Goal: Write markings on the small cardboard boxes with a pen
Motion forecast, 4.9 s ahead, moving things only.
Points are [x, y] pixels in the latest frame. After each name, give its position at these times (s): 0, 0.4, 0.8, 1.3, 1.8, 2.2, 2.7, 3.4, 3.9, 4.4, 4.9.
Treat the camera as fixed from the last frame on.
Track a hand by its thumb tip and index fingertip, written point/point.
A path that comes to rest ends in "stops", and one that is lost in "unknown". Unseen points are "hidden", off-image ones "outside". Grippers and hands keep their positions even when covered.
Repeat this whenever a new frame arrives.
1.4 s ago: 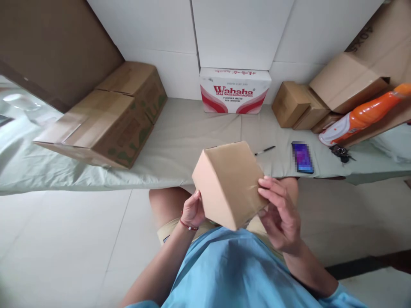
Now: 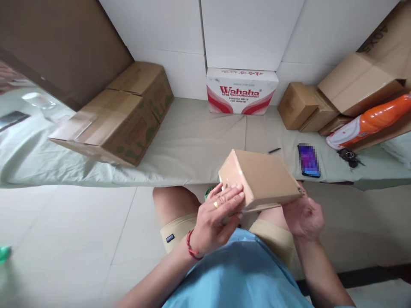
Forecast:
plain taped cardboard box: [260, 180] [263, 180] [245, 184] [245, 180] [241, 196] [256, 180] [231, 166] stops
pen with black cap: [273, 151] [273, 151] [273, 151] [273, 151] [273, 151] [273, 151] [273, 151] [285, 140] [288, 167] [282, 168] [282, 167]
left hand: [236, 213]/[244, 195] [228, 211]/[224, 183] [198, 188]/[210, 188] [206, 191]/[208, 189] unknown
right hand: [306, 196]/[294, 184] [293, 201]/[299, 184] [268, 221]/[258, 217] [276, 211]/[279, 198] [268, 229]/[258, 224] [281, 196]/[290, 174] [264, 156]/[259, 152] [283, 149]/[285, 150] [273, 166]/[272, 166] [267, 168]/[266, 174] [270, 166]/[268, 171]

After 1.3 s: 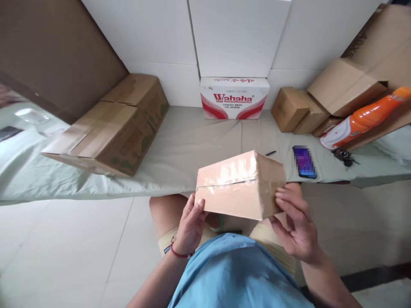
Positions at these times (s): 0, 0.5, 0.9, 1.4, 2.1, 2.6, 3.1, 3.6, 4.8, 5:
plain taped cardboard box: [241, 186] [237, 202] [252, 185] [227, 171] stops
pen with black cap: [270, 154] [270, 154] [270, 154] [270, 154] [281, 143] [286, 168] [278, 170] [278, 170] [278, 173] [278, 174]
right hand: [274, 216]/[274, 203] [266, 235]/[255, 230] [277, 200]/[285, 177] [260, 160]/[256, 156] [279, 152]/[281, 153] [269, 170]/[269, 170] [264, 172]/[263, 178] [266, 170]/[264, 175] [269, 172]/[268, 178] [269, 173]/[269, 178]

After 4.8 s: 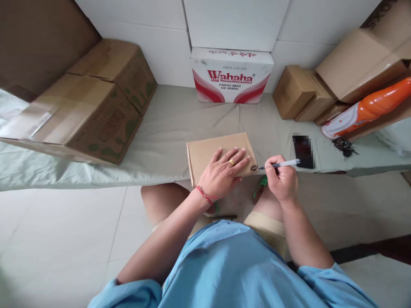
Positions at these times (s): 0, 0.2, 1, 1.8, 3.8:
pen with black cap: [278, 165] [278, 166] [275, 167] [280, 168] [259, 146]

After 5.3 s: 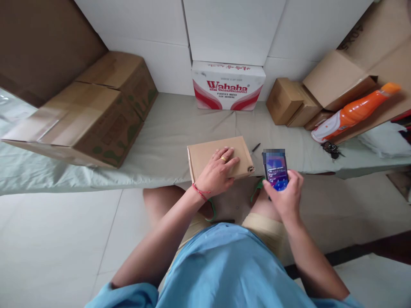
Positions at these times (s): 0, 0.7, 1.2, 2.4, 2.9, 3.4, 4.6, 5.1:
plain taped cardboard box: [220, 161] [221, 160] [225, 166] [324, 63] stops
green-printed coconut milk carton: [78, 126] [78, 126] [78, 126] [78, 126] [126, 154] [167, 178] [239, 188] [218, 177]
smartphone: [276, 169] [289, 154] stops
left hand: [229, 179]/[239, 160] [225, 186]/[232, 147] unknown
right hand: [265, 180]/[284, 170] [281, 160]/[292, 157] [268, 188]/[251, 177] [284, 100]/[287, 88] [229, 170]/[228, 164] [236, 164]/[233, 158] [282, 178]/[269, 174] [259, 192]/[262, 172]

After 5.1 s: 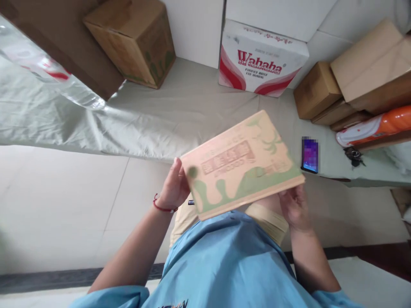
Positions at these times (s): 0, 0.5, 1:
green-printed coconut milk carton: [241, 166] [249, 175] [282, 177]
right hand: [281, 189]/[286, 169] [270, 214]/[285, 186] [308, 192]/[299, 182]

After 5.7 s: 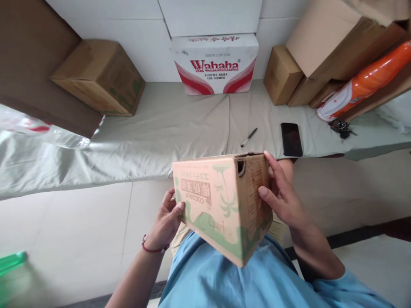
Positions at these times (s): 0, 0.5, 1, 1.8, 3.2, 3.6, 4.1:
green-printed coconut milk carton: [223, 204] [222, 199] [219, 185] [224, 172] [226, 170] stops
pen with black cap: [249, 138] [249, 138] [249, 138] [300, 65] [183, 102] [187, 95] [188, 92]
right hand: [257, 189]/[263, 153] [233, 198]/[240, 153] [242, 163]/[239, 135] [259, 82]/[271, 80] [179, 131]/[189, 138] [178, 124]/[194, 130] [174, 121]/[187, 126]

